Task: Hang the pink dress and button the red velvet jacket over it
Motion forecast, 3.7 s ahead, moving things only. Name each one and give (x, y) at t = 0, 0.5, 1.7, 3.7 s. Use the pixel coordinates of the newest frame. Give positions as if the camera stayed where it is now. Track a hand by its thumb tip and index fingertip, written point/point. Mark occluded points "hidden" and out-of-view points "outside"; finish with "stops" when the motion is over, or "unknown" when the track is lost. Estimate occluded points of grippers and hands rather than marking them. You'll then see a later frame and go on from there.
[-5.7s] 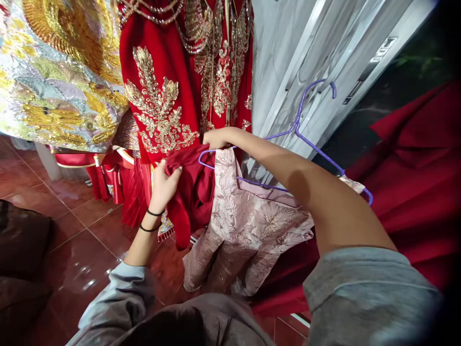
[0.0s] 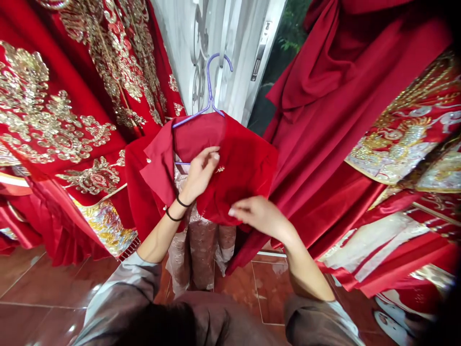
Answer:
red velvet jacket: (216, 168) (221, 178) (200, 172) (208, 174)
left hand: (219, 155)/(220, 147) (152, 136)/(147, 127) (134, 142)/(141, 147) (189, 169)/(183, 174)
right hand: (229, 207)/(229, 203) (281, 167)/(276, 177) (233, 169)/(232, 161) (230, 216)/(227, 228)

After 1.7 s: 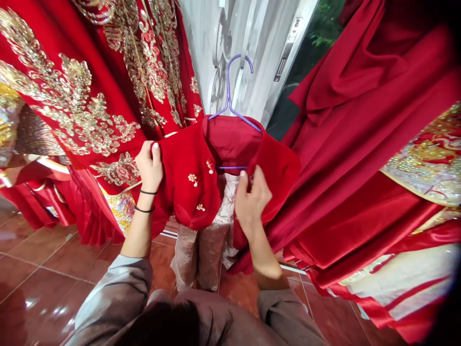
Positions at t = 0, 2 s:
left hand: (153, 140)/(160, 146) (202, 169)/(196, 173)
right hand: (245, 172)/(246, 163) (240, 220)/(236, 232)

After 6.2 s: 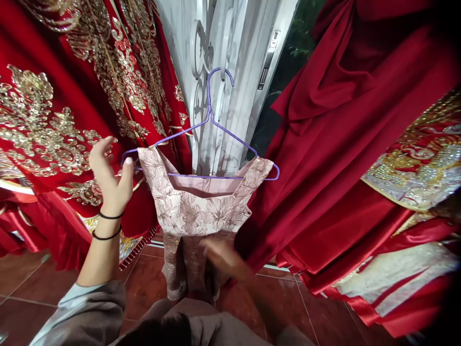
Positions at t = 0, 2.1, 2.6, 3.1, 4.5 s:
pink brocade dress: (202, 213) hidden (194, 263) (191, 247) (199, 212)

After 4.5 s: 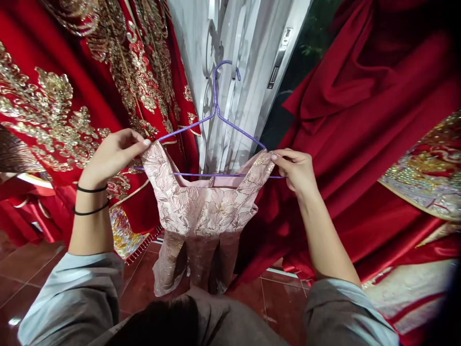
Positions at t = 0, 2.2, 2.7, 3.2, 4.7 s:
red velvet jacket: hidden (209, 254) (237, 239) (214, 231) (92, 272)
pink brocade dress: (205, 211) (212, 208) (212, 208) (212, 208) (209, 221)
purple wire hanger: (216, 121) (216, 121) (216, 121) (216, 121) (207, 133)
left hand: (147, 147)/(150, 147) (206, 258)/(209, 246) (214, 233)/(218, 210) (134, 199)/(131, 199) (80, 212)/(73, 210)
right hand: (272, 158)/(273, 155) (214, 230)/(215, 239) unknown

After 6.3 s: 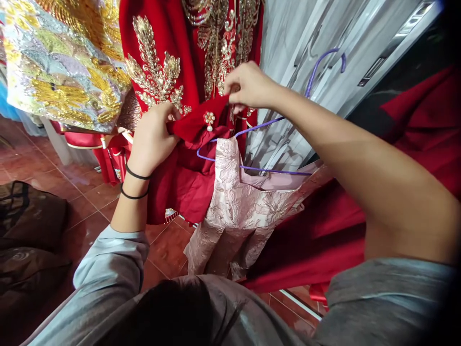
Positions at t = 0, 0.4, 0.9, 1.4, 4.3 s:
red velvet jacket: (186, 163) (185, 136) (201, 151) (220, 179) (225, 182)
left hand: (178, 137)/(176, 124) (147, 115)/(151, 86) (205, 148)/(196, 132) (268, 196)/(260, 177) (239, 142)/(257, 122)
right hand: (217, 107)/(225, 102) (219, 93)/(212, 79) (239, 80)/(224, 69) (265, 123)/(253, 123) unknown

